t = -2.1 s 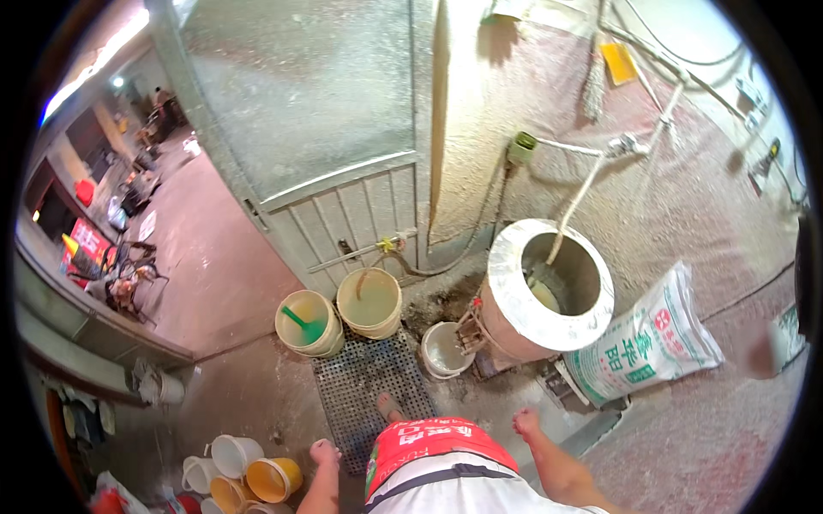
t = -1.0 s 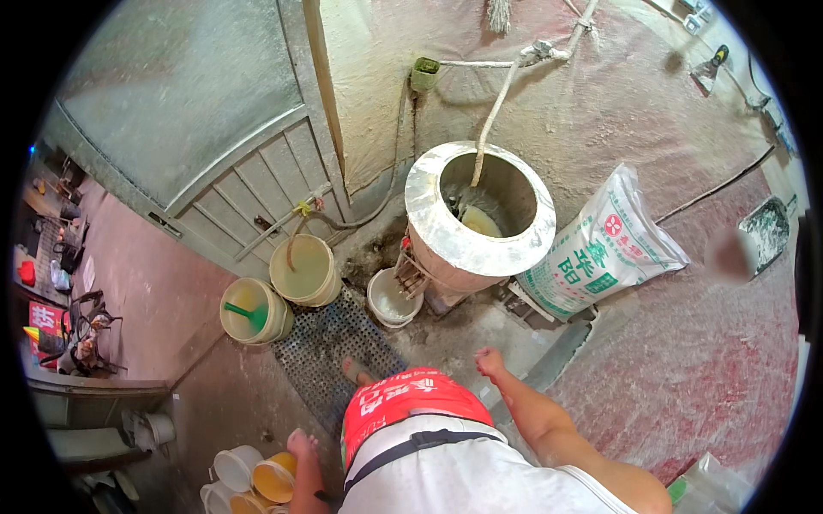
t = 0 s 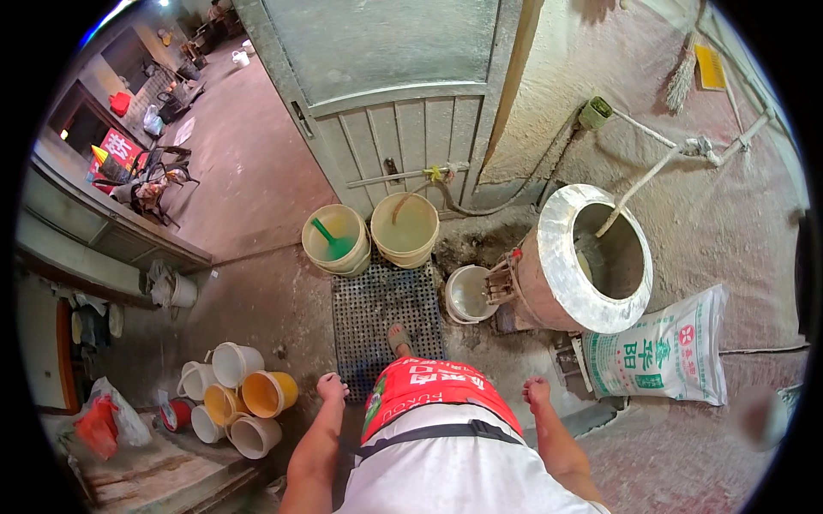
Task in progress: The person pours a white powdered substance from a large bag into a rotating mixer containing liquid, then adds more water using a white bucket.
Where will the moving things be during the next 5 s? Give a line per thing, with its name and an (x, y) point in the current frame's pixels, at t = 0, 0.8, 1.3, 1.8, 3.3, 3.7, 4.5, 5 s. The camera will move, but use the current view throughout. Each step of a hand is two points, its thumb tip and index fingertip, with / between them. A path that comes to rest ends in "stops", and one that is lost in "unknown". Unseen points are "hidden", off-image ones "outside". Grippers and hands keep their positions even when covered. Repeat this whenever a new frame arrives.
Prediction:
left hand: (337, 376)/(336, 373) (337, 372)/(336, 370) (331, 375)/(332, 371) (332, 371)/(333, 369) (370, 296)/(370, 294) (482, 254)/(481, 253) (528, 243)/(521, 251) (528, 241)/(520, 253)
right hand: (527, 382)/(529, 379) (525, 387)/(526, 385) (520, 387)/(522, 385) (519, 388)/(522, 386) (619, 337)/(619, 343) (620, 329)/(618, 342) stops

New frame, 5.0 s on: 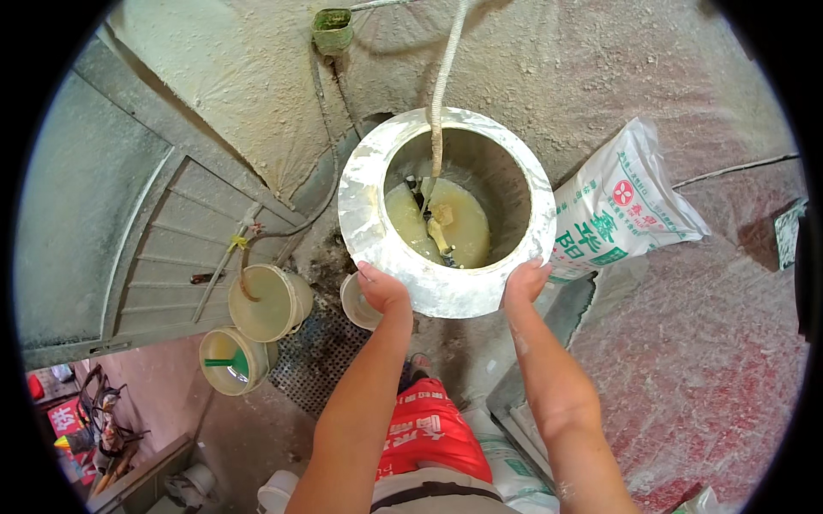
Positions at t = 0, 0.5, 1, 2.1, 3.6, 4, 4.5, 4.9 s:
left hand: (360, 263)/(367, 270) (361, 262)/(367, 268) (362, 263)/(367, 268) (375, 256)/(374, 262) (375, 256)/(374, 262) (374, 256)/(372, 262) (374, 258)/(376, 263) (366, 262)/(370, 263)

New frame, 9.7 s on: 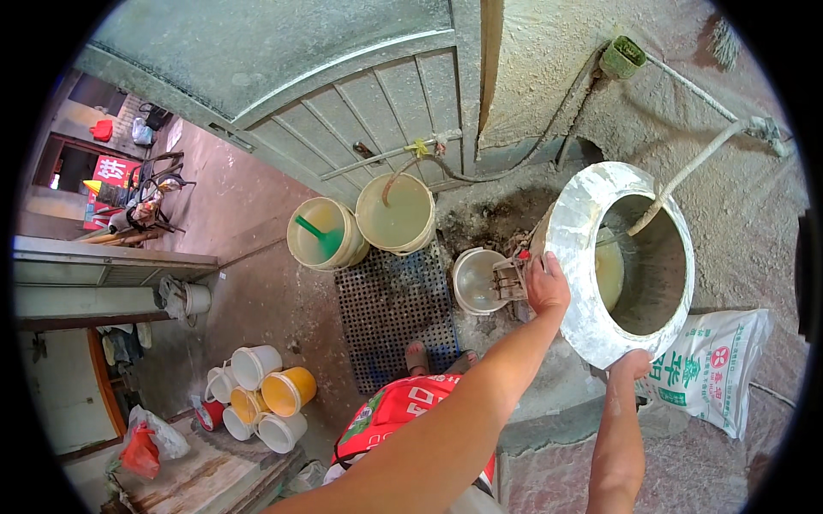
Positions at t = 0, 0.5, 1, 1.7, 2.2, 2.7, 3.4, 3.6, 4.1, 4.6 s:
right hand: (652, 355)/(641, 361) (652, 355)/(640, 361) (652, 353)/(640, 359) (652, 355)/(639, 361) (652, 355)/(640, 360) (647, 353)/(640, 355) (645, 338)/(643, 339) (646, 334)/(643, 336) (634, 334)/(630, 337) (649, 357)/(644, 362)

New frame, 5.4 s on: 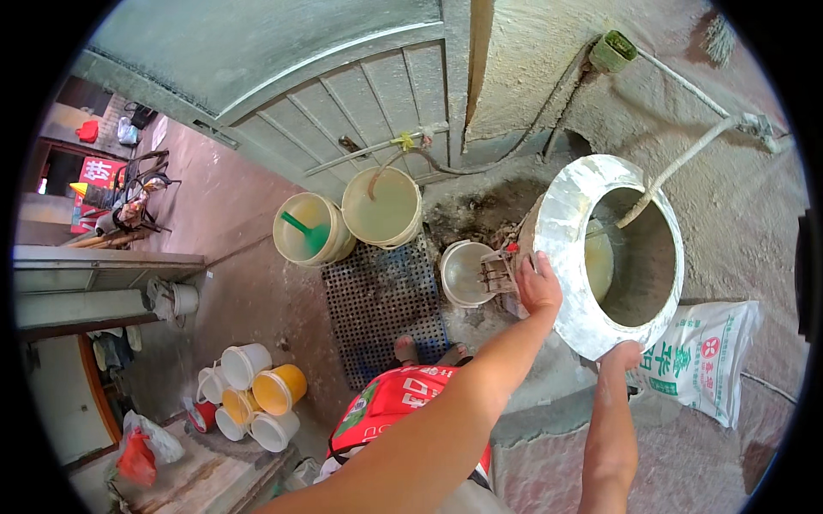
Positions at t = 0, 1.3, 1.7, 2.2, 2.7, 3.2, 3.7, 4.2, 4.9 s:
left hand: (541, 255)/(526, 257) (537, 253)/(522, 253) (528, 250)/(520, 252) (521, 244)/(518, 251) unknown
right hand: (639, 347)/(628, 351) (620, 350)/(620, 352) (636, 346)/(632, 355) (631, 343)/(630, 352) (632, 342)/(632, 352) (631, 342)/(630, 352) (630, 341)/(628, 352) (638, 344)/(633, 353) (638, 345)/(629, 352)

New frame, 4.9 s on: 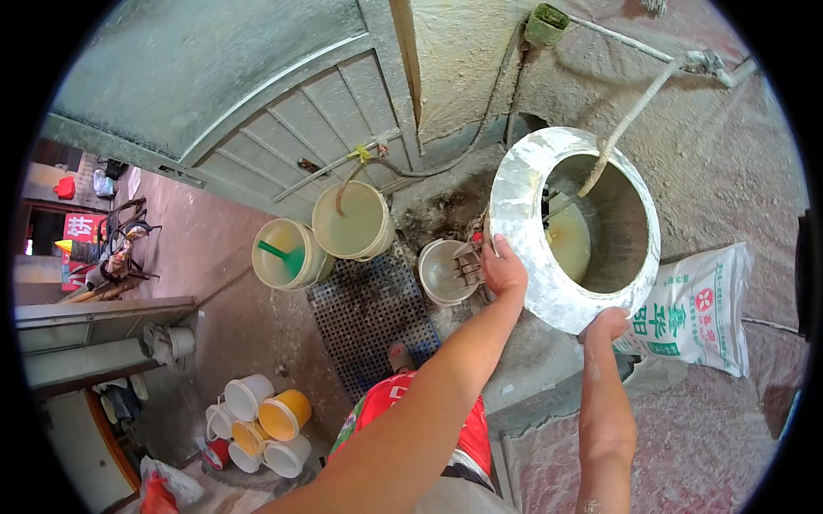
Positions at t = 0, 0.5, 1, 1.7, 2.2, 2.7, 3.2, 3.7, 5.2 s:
brownish rubber water hose: (342, 189) (342, 189) (342, 189) (342, 189) (342, 189) (342, 189) (352, 181) (314, 170) (336, 192)
right hand: (627, 312)/(620, 321) (628, 313)/(623, 323) (628, 314)/(621, 323) (627, 314)/(617, 319) (627, 310)/(618, 317) (640, 318)/(630, 314) (640, 331)/(636, 329) (628, 306)/(623, 306) (623, 317)/(622, 324)

